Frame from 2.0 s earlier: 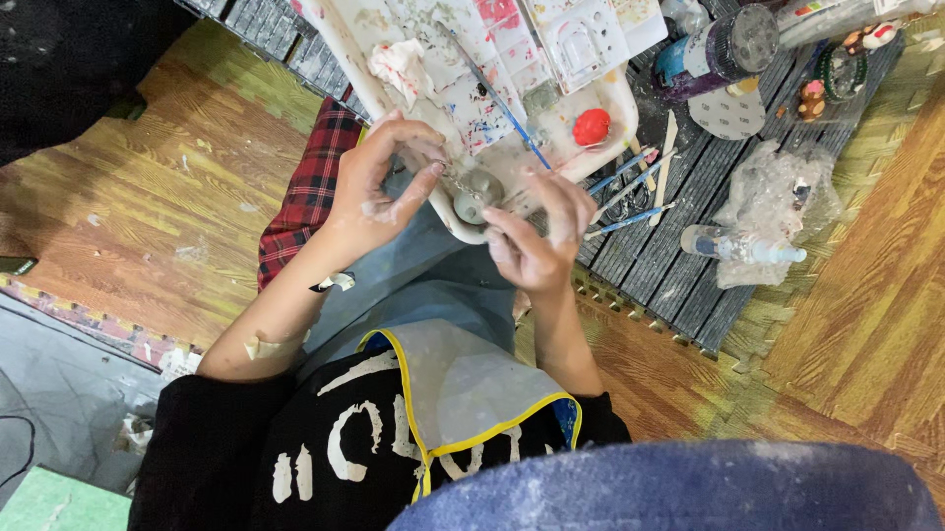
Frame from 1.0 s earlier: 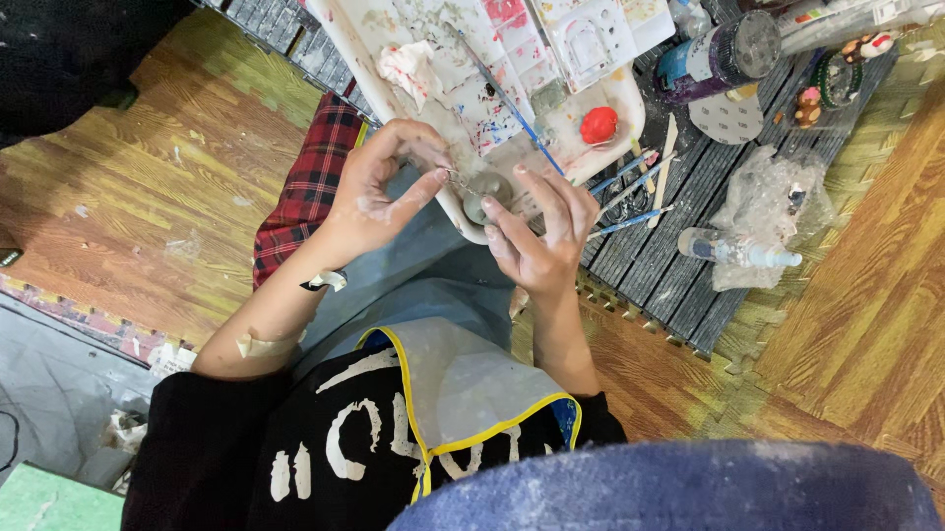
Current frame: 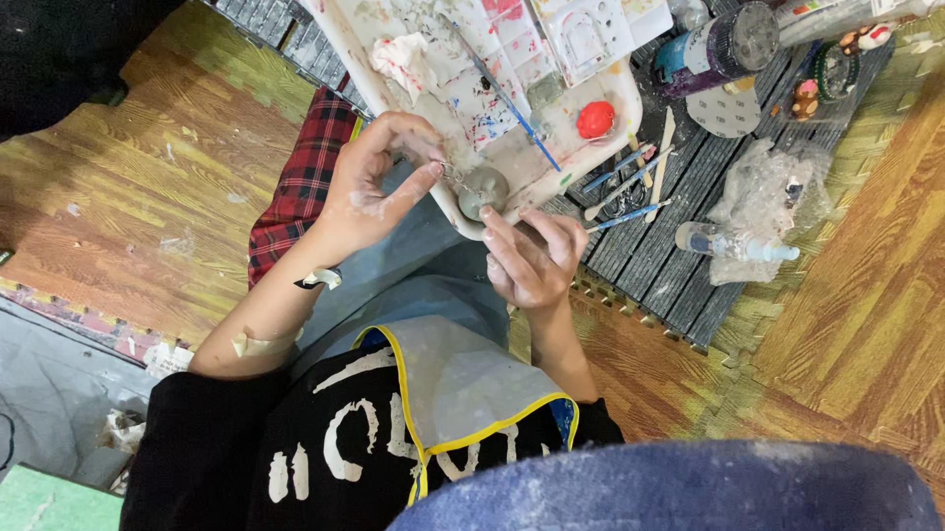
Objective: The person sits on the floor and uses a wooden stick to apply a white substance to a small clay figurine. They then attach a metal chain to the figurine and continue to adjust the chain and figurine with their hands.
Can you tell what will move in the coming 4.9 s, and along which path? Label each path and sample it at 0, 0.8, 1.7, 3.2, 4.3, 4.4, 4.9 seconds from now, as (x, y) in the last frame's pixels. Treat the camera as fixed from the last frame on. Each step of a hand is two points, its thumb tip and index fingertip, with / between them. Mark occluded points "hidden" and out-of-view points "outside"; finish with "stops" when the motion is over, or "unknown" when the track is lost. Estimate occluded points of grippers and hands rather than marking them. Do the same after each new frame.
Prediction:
grey clay figurine with metal chain: (481, 192) (452, 187) (471, 189) (460, 187) (468, 190) stops
left hand: (438, 170)/(434, 139) (417, 142)/(412, 108) (415, 182)/(409, 161) (427, 186)/(424, 163) (415, 187)/(417, 173) stops
right hand: (487, 247)/(489, 229) (479, 232)/(492, 233) (582, 183)/(573, 130) (507, 152)/(496, 147) (525, 182)/(502, 176) (522, 183)/(492, 181) (537, 185)/(520, 175)

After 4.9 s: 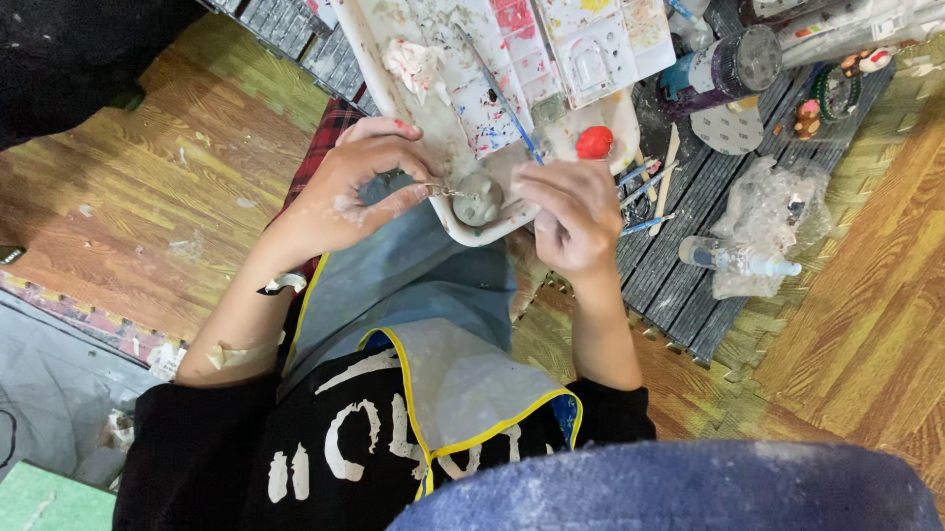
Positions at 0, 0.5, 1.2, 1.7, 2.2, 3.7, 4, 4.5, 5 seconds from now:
grey clay figurine with metal chain: (477, 199) (480, 198) (504, 197) (520, 190) (547, 214) (579, 175) stops
left hand: (426, 198)/(425, 186) (427, 206)/(432, 195) (447, 231)/(455, 215) (469, 236)/(475, 220) (570, 197)/(576, 186) (574, 161)/(581, 152) (571, 160)/(579, 150) stops
right hand: (542, 195)/(525, 185) (496, 237)/(478, 230) (511, 251)/(523, 251) (575, 228)/(616, 210) (512, 227)/(581, 209) (577, 214)/(579, 191) (582, 217)/(589, 199) (583, 219)/(587, 204) (575, 220)/(580, 204)

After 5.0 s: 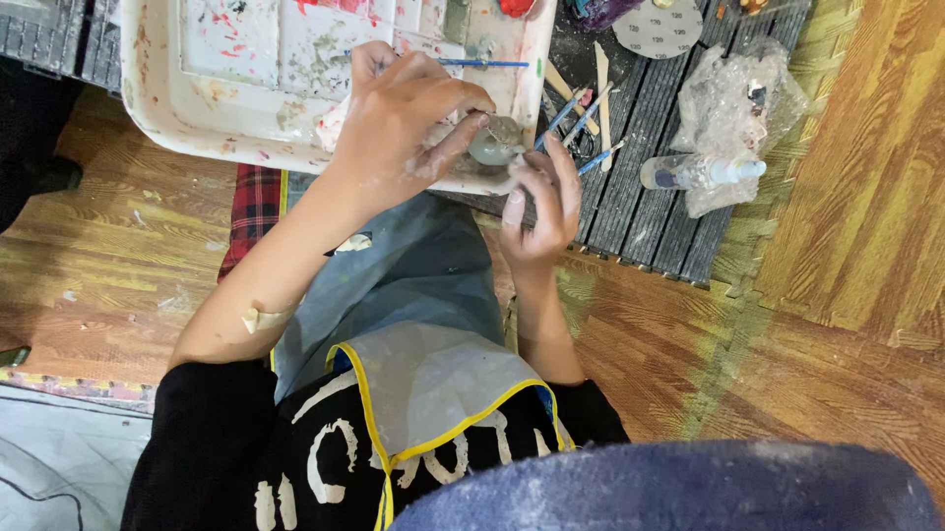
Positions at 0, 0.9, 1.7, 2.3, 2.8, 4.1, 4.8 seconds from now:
grey clay figurine with metal chain: (496, 140) (487, 144) (481, 151) (481, 152) (480, 156) (473, 161) (423, 187)
white paint-stained plastic tray: (337, 52) (337, 52) (337, 52) (337, 52) (337, 52) (337, 52) (310, 53)
left hand: (474, 126)/(478, 113) (476, 128)/(474, 114) (464, 129)/(467, 113) (464, 133)/(466, 118) (462, 131)/(461, 120) (457, 134)/(458, 119) (387, 198)/(382, 183)
right hand: (516, 182)/(517, 163) (488, 186)/(502, 177) (496, 165)/(530, 101) (505, 162)/(526, 120) (562, 159)/(577, 135) (517, 225)/(540, 221) (511, 195)/(519, 184)

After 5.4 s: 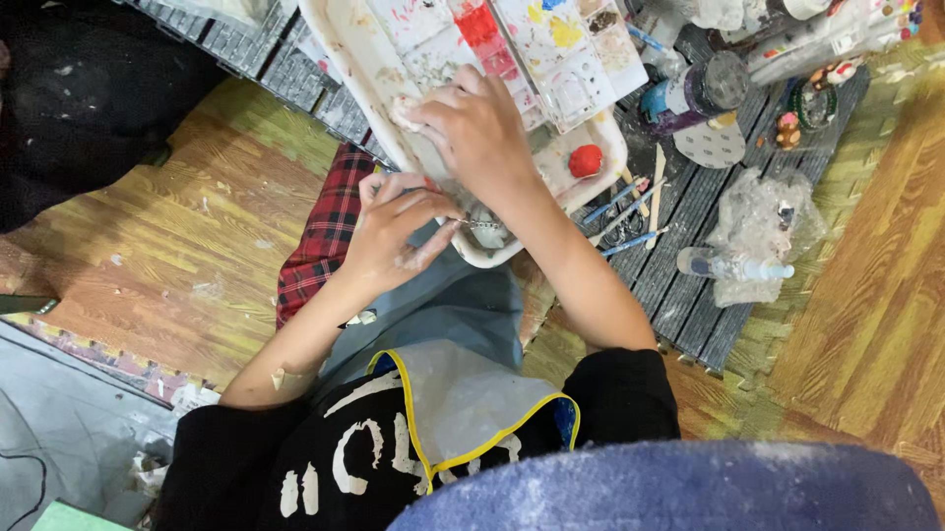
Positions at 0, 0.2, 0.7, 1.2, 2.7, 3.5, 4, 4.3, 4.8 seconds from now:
grey clay figurine with metal chain: (487, 224) (493, 222) (469, 217) (458, 213) (472, 213) (478, 213) stops
left hand: (458, 230)/(454, 213) (458, 226)/(456, 215) (444, 217)/(441, 198) (453, 194)/(451, 176) (440, 187)/(435, 178) (440, 191)/(439, 177) (440, 196)/(436, 183) (441, 199)/(437, 188) (448, 200)/(444, 189)
right hand: (429, 130)/(409, 114) (432, 124)/(424, 117) (484, 158)/(475, 128) (460, 246)/(467, 179) (487, 233)/(496, 211) (489, 226)/(501, 209) (497, 221)/(496, 210) (524, 212)/(505, 197) (500, 213)/(498, 204)

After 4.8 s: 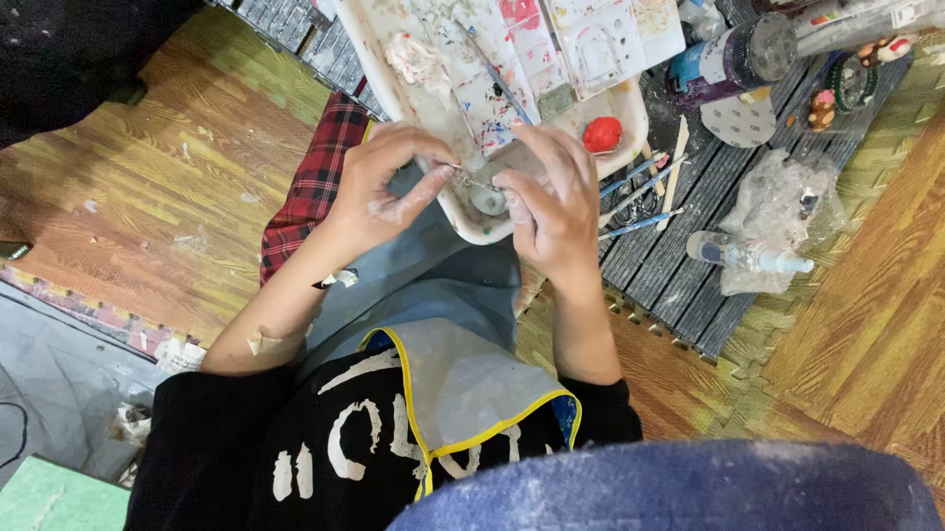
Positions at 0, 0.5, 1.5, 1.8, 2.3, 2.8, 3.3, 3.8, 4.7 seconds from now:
right hand: (508, 190)/(505, 180) (552, 184)/(532, 166) (555, 194)/(554, 176) (520, 206)/(529, 205) (506, 222)/(508, 224) (504, 226)/(505, 225) (505, 232)/(508, 231) (517, 221)/(524, 224) (549, 194)/(570, 193)

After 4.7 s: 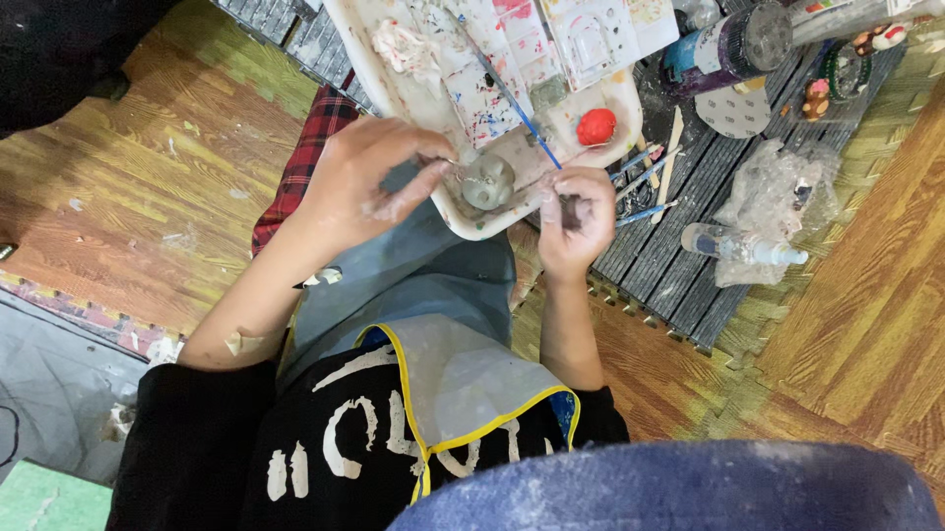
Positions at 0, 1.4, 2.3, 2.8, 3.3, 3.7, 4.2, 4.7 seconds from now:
grey clay figurine with metal chain: (486, 181) (538, 189) (561, 177) stops
white paint-stained plastic tray: (474, 56) (467, 47) (493, 58) stops
crumpled white tissue: (406, 49) (537, 104) (675, 151) stops
left hand: (446, 169)/(440, 154) (497, 213)/(507, 196) (584, 155)/(599, 133) (589, 151)/(611, 126) (588, 156)/(605, 129) (588, 156)/(602, 129) (583, 153)/(597, 129) (587, 151)/(592, 132)
right hand: (545, 187)/(567, 185) (543, 125)/(558, 84) (559, 214)/(566, 193) (543, 211)/(561, 184) (536, 220)/(559, 186) (538, 211)/(551, 182) (543, 213)/(561, 185) (543, 209)/(564, 185)

